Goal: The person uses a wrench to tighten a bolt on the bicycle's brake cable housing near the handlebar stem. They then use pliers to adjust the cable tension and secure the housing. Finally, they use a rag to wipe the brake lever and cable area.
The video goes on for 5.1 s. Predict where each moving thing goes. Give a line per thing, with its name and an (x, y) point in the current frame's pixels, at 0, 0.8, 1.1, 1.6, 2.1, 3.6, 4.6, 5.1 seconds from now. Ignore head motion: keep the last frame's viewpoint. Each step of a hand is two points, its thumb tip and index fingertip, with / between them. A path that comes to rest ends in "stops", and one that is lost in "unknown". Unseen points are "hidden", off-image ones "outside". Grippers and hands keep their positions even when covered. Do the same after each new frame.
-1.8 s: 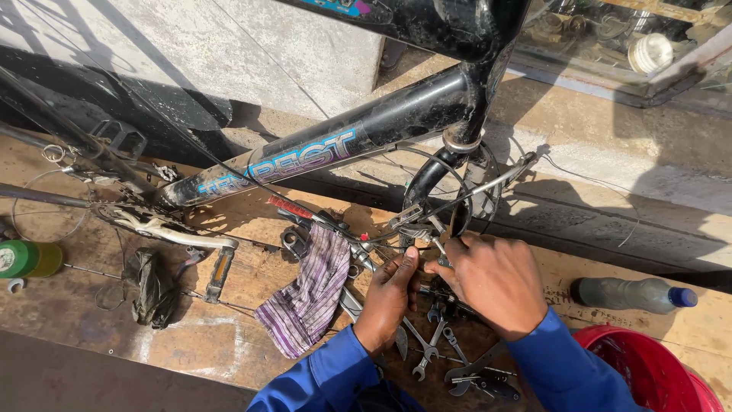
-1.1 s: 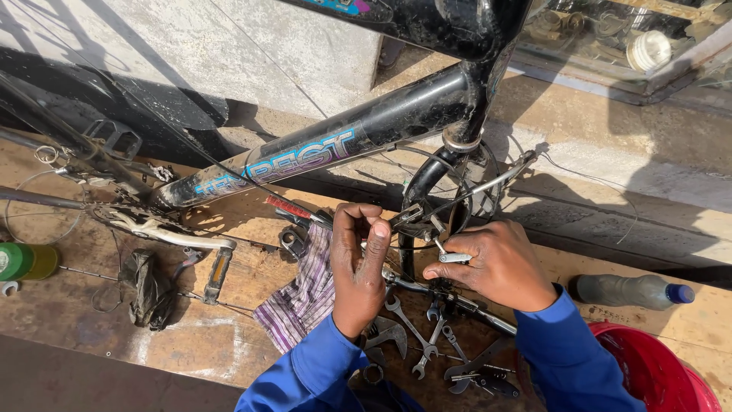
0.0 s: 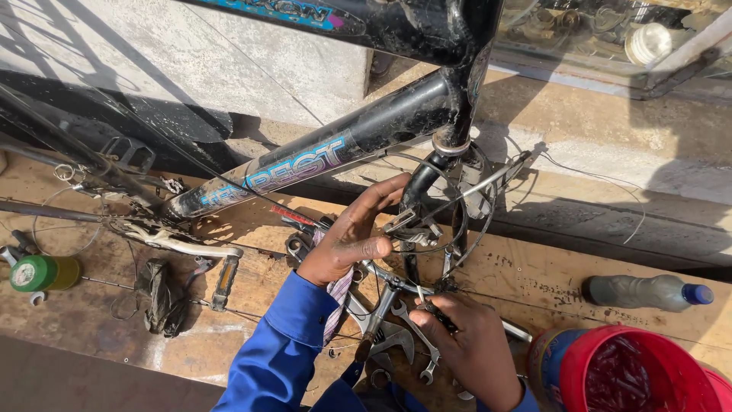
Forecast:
folding hex key multi-tool: (438, 315) (443, 262) (448, 262) (451, 256) (452, 255) (438, 307) (501, 241) (497, 245)
left hand: (389, 243)/(407, 180) (429, 212)/(405, 195) (417, 220)/(410, 189) (417, 216)/(412, 180) (413, 221)/(405, 180) (465, 233)/(424, 191) (492, 266)/(496, 243) (502, 228)/(496, 184)
right hand: (415, 315)/(420, 305) (435, 261)/(444, 275) (433, 256)/(449, 273) (432, 245)/(435, 272) (433, 247)/(434, 271) (411, 311)/(416, 279) (503, 235)/(500, 240) (515, 228)/(482, 229)

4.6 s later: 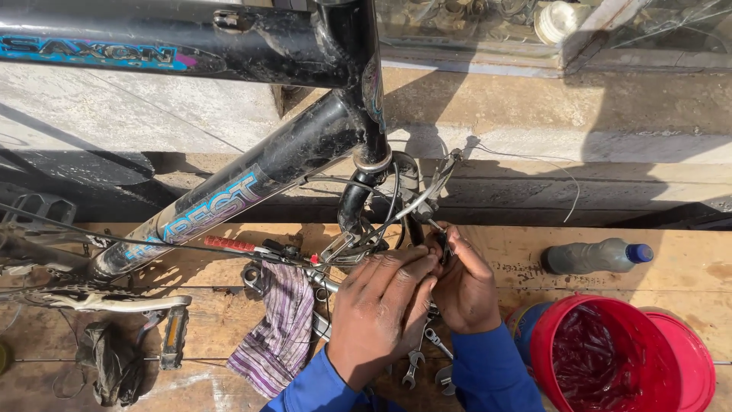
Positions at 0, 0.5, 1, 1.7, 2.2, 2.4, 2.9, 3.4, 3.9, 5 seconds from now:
folding hex key multi-tool: (444, 246) (445, 246) (439, 242) (439, 226) (437, 225) (437, 224) (436, 222) hidden hidden (445, 230)
left hand: (433, 281)/(434, 255) (431, 245)/(422, 195) (398, 215)/(366, 199) (387, 206)/(357, 196) (385, 205)/(356, 198) (385, 206)/(357, 197) (383, 206)/(354, 198) (381, 219)/(339, 176) (375, 214)/(338, 177) (379, 222)/(342, 179)
right hand: (450, 235)/(446, 241) (460, 226)/(428, 232) (443, 206)/(418, 222) (417, 213)/(419, 221) (415, 214)/(419, 228) (414, 214)/(416, 226) (414, 212)/(417, 220) (425, 208)/(429, 222) (419, 222)/(430, 237) (436, 226)/(438, 214)

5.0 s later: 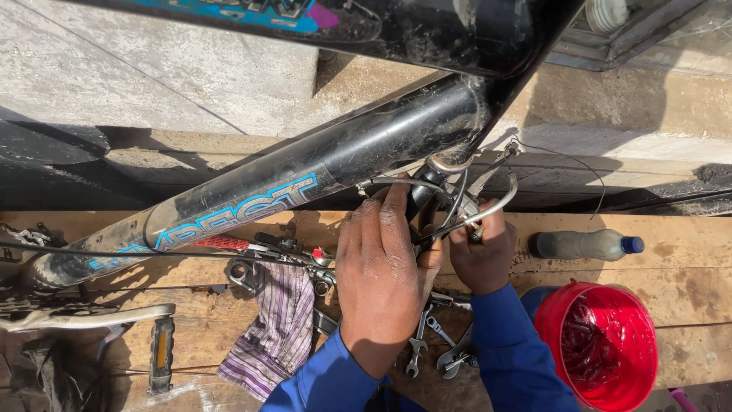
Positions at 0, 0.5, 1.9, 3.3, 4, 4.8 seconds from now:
folding hex key multi-tool: (475, 232) (479, 238) (490, 248) (488, 259) (493, 256) (500, 249)
left hand: (436, 235)/(398, 186) (437, 238)/(396, 187) (430, 246)/(397, 189) (435, 244)/(398, 190) (489, 271)/(471, 247) (475, 246)/(487, 245)
right hand: (465, 228)/(467, 214) (486, 242)/(485, 245) (482, 249)/(489, 235) (479, 253)/(468, 236) (507, 262)/(483, 235) (502, 268)/(505, 249)

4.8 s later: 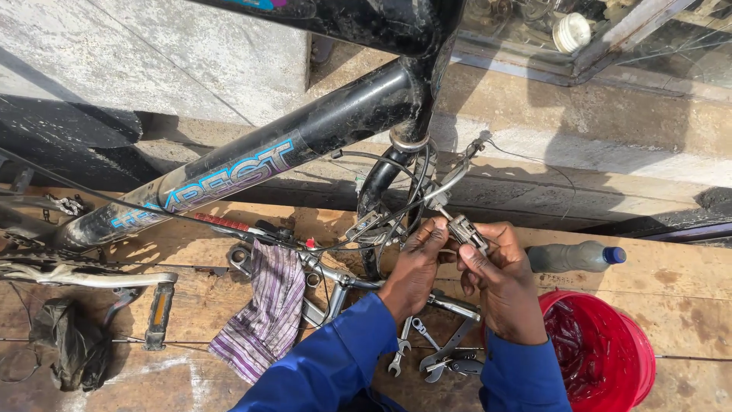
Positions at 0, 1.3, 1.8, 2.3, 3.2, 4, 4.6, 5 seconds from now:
folding hex key multi-tool: (467, 232) (470, 251) (471, 239) (467, 237) (471, 247) (469, 244) (471, 237) (466, 239)
left hand: (444, 229)/(457, 231) (478, 223)/(462, 246) (470, 234)/(459, 241) (458, 236)/(460, 240) (467, 226)/(465, 230) (454, 237)/(464, 229) (456, 240)/(464, 216) (463, 226)/(467, 247)
right hand: (465, 247)/(472, 233) (487, 247)/(472, 257) (472, 251)/(489, 246) (490, 240)/(459, 256) (473, 248)/(472, 248) (461, 248)/(466, 246) (470, 245)/(466, 251) (482, 243)/(476, 228)

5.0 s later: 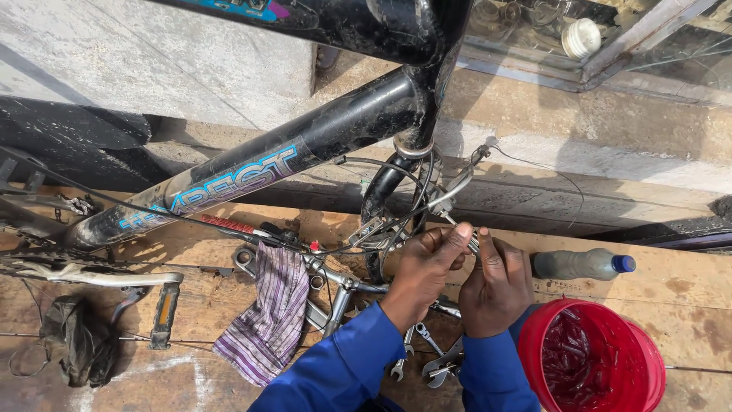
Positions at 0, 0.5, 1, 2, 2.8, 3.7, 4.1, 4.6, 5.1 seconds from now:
folding hex key multi-tool: (470, 240) (474, 243) (469, 238) (461, 241) (472, 247) (461, 248) (461, 247) (457, 236) (477, 224)
left hand: (467, 228)/(471, 249) (460, 239)/(475, 229) (470, 236)/(468, 246) (447, 237)/(454, 238) (472, 236)/(472, 220) (475, 247)/(471, 224) (472, 249)/(476, 218) (466, 246)/(469, 229) (458, 238)/(464, 231)
right hand: (487, 245)/(480, 230) (501, 241)/(461, 260) (488, 251)/(483, 249) (461, 254)/(453, 260) (491, 250)/(475, 270) (517, 275)/(493, 267) (476, 267)/(456, 278) (455, 260)/(447, 258) (489, 223)/(491, 209)

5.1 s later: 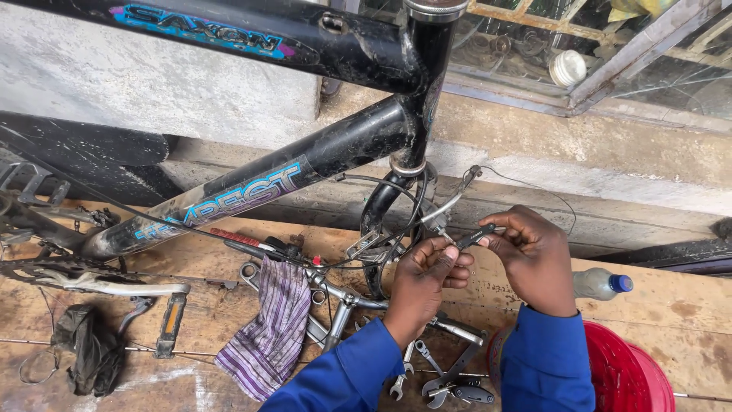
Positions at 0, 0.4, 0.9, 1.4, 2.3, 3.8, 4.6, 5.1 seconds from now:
folding hex key multi-tool: (472, 238) (469, 240) (476, 238) (446, 258) (444, 247) (475, 236) (457, 237) (455, 234)
left hand: (453, 251)/(460, 245) (444, 246)/(466, 237) (455, 247)/(471, 237) (405, 252)/(439, 260) (435, 252)/(434, 231) (435, 255)/(444, 260) (422, 247)/(439, 243) (415, 244)/(435, 241)
right hand: (483, 237)/(484, 223) (493, 251)/(478, 226) (489, 232)/(479, 221) (414, 297)/(408, 280) (445, 262)/(430, 255) (494, 226)/(458, 224) (462, 246)/(448, 244) (451, 238)/(440, 226)

